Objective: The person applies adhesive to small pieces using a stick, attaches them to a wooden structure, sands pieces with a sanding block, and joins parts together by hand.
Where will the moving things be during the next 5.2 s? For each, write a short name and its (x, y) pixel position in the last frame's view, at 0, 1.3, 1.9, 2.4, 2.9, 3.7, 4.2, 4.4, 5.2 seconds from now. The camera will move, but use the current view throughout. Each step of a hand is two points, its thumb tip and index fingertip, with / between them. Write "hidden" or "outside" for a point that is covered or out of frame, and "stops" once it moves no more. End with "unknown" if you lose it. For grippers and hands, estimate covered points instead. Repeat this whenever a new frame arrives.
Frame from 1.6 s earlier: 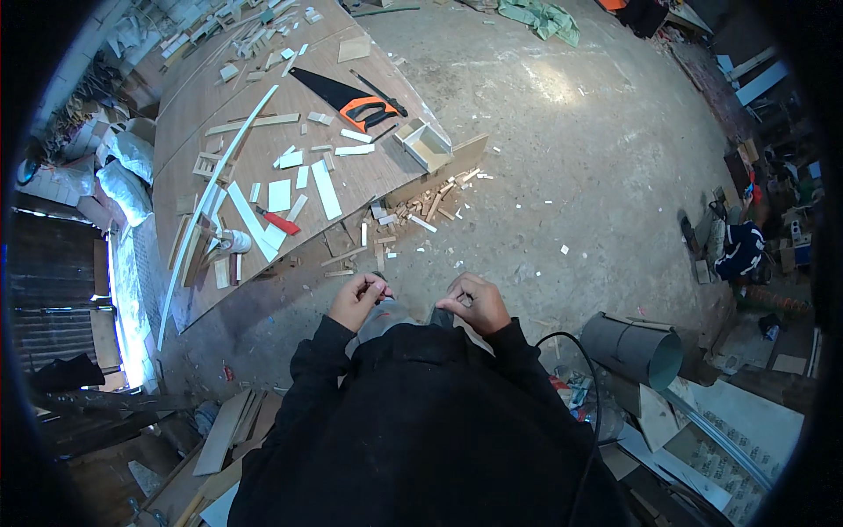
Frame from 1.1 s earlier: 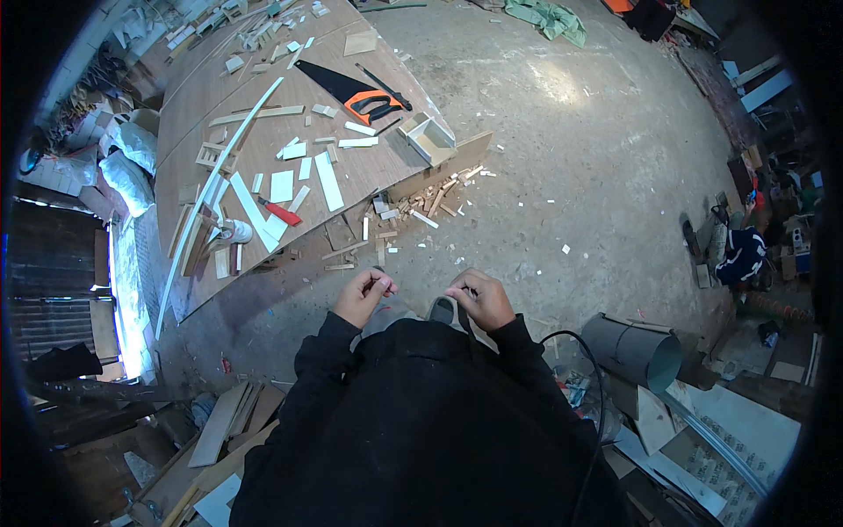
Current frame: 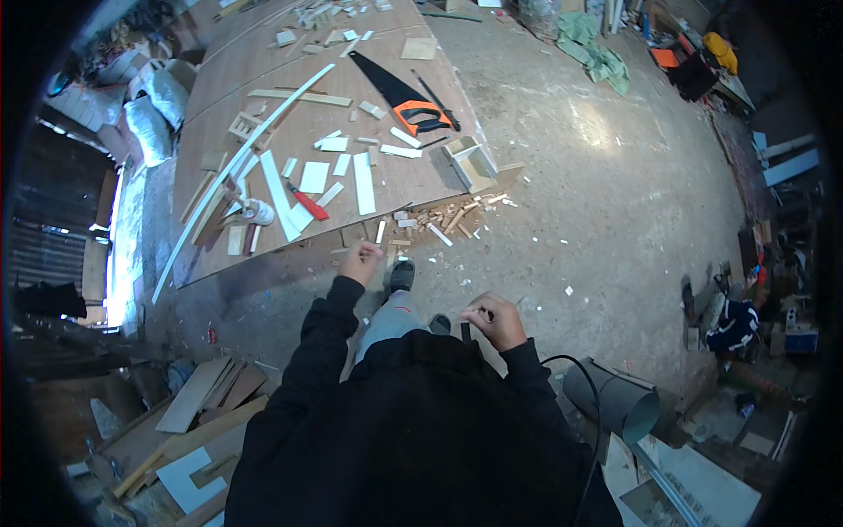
long white rectangular board: (364, 183) (471, 201) (479, 199) (470, 196) stops
left hand: (379, 253)/(374, 252) (440, 213)/(441, 207) (461, 212)/(455, 208) (453, 207)/(446, 204) stops
right hand: (468, 314)/(473, 308) (500, 211)/(500, 199) (507, 187)/(507, 183) (499, 187)/(500, 182) stops

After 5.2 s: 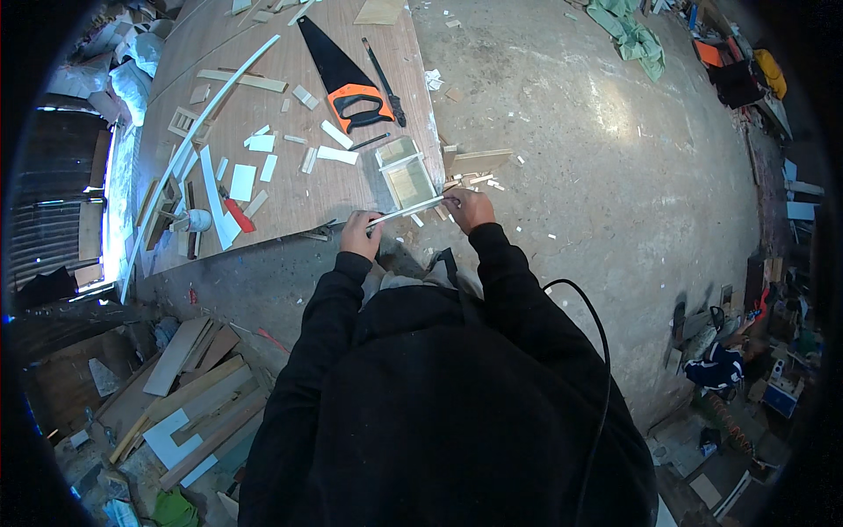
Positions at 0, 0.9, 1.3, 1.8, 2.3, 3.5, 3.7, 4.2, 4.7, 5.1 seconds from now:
left hand: (380, 224)/(377, 219) (376, 224)/(372, 219) (381, 223)/(378, 217) (386, 221)/(386, 213) (385, 221)/(389, 213) stops
right hand: (443, 202)/(446, 196) (441, 203)/(444, 197) (441, 203)/(444, 198) (441, 203)/(446, 199) (439, 202)/(443, 196) (430, 181)/(437, 175) stops

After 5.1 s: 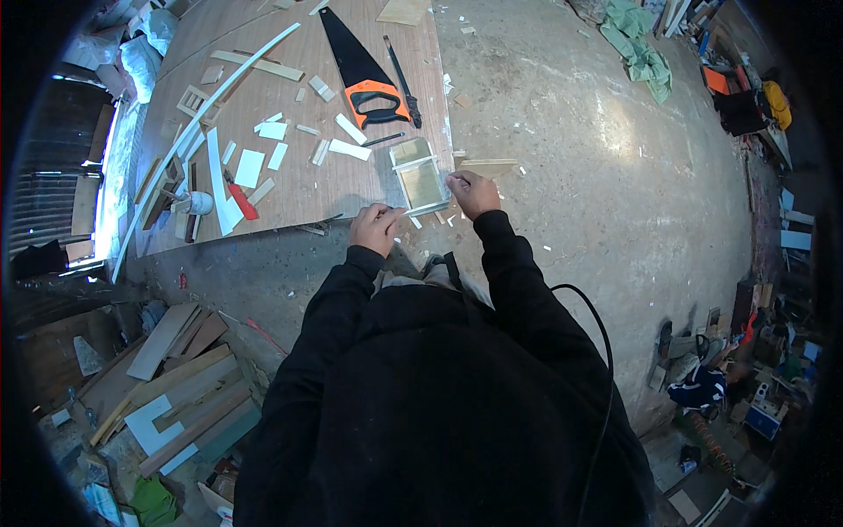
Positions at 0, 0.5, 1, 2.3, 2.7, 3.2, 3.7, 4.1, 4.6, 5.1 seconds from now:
long white rectangular board: (419, 209) (419, 208) (420, 208) (415, 212) (370, 238) (304, 239) (305, 232) (326, 232) (330, 222) (323, 223)
left hand: (393, 222)/(402, 212) (394, 221)/(403, 211) (394, 221)/(404, 212) (386, 227)/(398, 215) (352, 245)/(359, 231) (300, 257)/(304, 224) (294, 243)/(305, 217) (311, 241)/(324, 215) (310, 241)/(315, 212) (307, 245)/(308, 215)
right hand: (448, 180)/(453, 179) (461, 185)/(462, 184) (456, 201)/(454, 195) (462, 205)/(463, 191) (412, 228)/(404, 198) (322, 251)/(314, 225) (314, 247)/(315, 219) (333, 246)/(338, 217) (444, 186)/(454, 180) (446, 182)/(453, 178)

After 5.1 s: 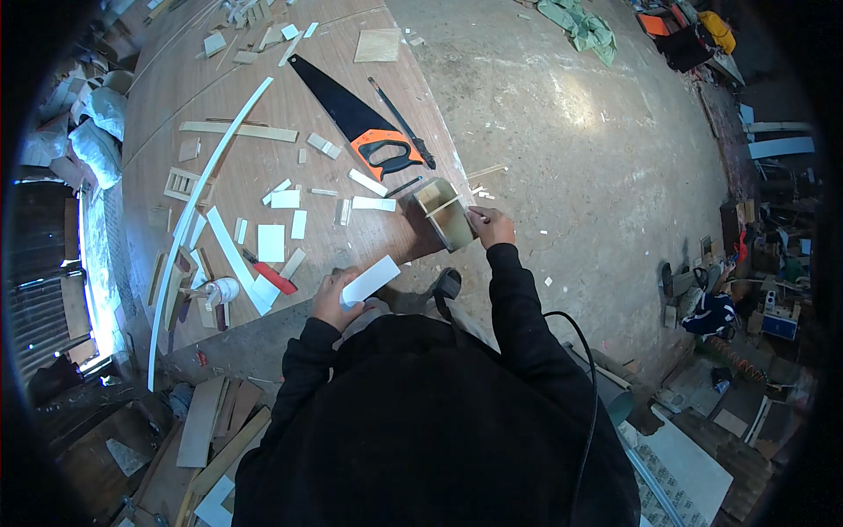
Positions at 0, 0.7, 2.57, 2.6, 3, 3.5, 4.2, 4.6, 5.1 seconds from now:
long white rectangular board: (370, 281) (368, 278) (365, 285) (365, 285) (363, 288) (370, 277) (381, 299) (363, 278) (345, 255)
left hand: (361, 305)/(354, 277) (358, 303)/(353, 275) (356, 310)/(349, 283) (356, 310)/(349, 283) (355, 311)/(349, 285) (359, 300)/(351, 278) (381, 321)/(364, 308) (369, 299)/(349, 291) (362, 273)/(339, 272)
right hand: (470, 214)/(473, 208) (473, 214)/(474, 209) (472, 212)/(473, 211) (472, 212)/(474, 211) (480, 206)/(483, 205) (518, 235)/(515, 232) (506, 262)/(499, 260) (510, 273)/(504, 271) (529, 275)/(524, 274)

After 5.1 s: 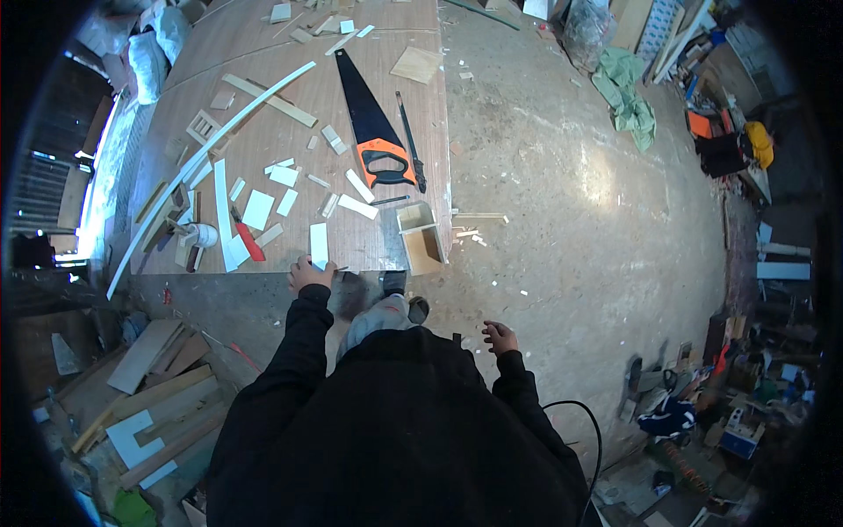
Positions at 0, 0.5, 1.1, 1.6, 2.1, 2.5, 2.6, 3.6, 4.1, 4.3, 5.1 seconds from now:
left hand: (330, 267)/(311, 260) (332, 246)/(313, 253) (426, 302)/(424, 299) (493, 347)/(491, 340) (525, 355)/(520, 340) (502, 346)/(496, 337) (503, 343)/(501, 338) (522, 317)/(519, 315) (511, 312)/(516, 315) (514, 314)/(518, 317) (313, 256)/(304, 248)
right hand: (489, 325)/(484, 322) (494, 297)/(491, 297) (512, 285)/(514, 284) (530, 314)/(530, 315) (526, 337)/(514, 335) (531, 359)/(513, 341) (534, 355)/(518, 343) (547, 337)/(532, 321) (546, 332)/(530, 316) (543, 332)/(527, 315) (480, 291)/(463, 260)

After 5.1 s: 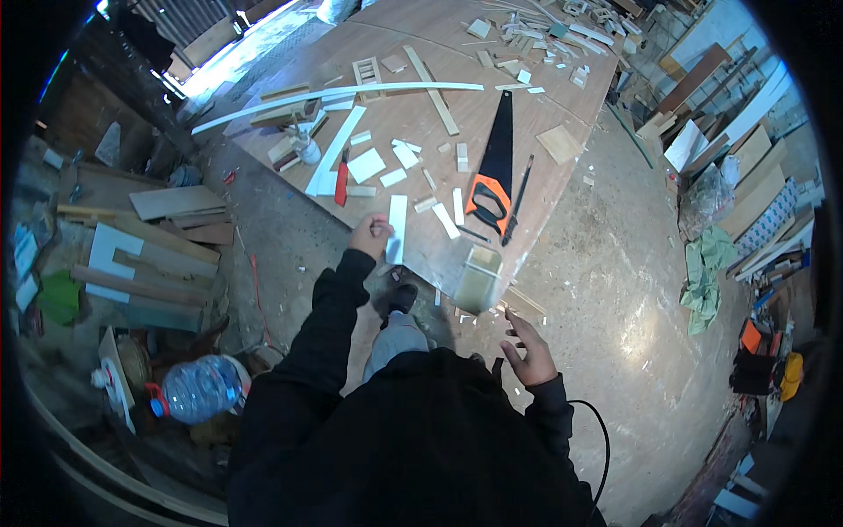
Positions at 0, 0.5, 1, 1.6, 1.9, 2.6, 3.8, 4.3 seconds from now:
white-faced square wooden panel: (366, 165) (366, 165) (403, 200) (448, 308) (457, 317) (463, 319) (465, 317) (458, 328)
left hand: (389, 228)/(387, 218) (373, 187)/(361, 160) (389, 204)/(392, 195) (426, 299)/(434, 292) (434, 309)/(438, 303) (436, 313)/(440, 308) (438, 312)/(441, 306) (434, 331)/(430, 321)
right hand: (502, 346)/(507, 312) (463, 325)/(476, 297) (454, 281)/(468, 253) (463, 336)/(468, 322) (472, 338)/(475, 329) (478, 335)/(482, 326) unknown

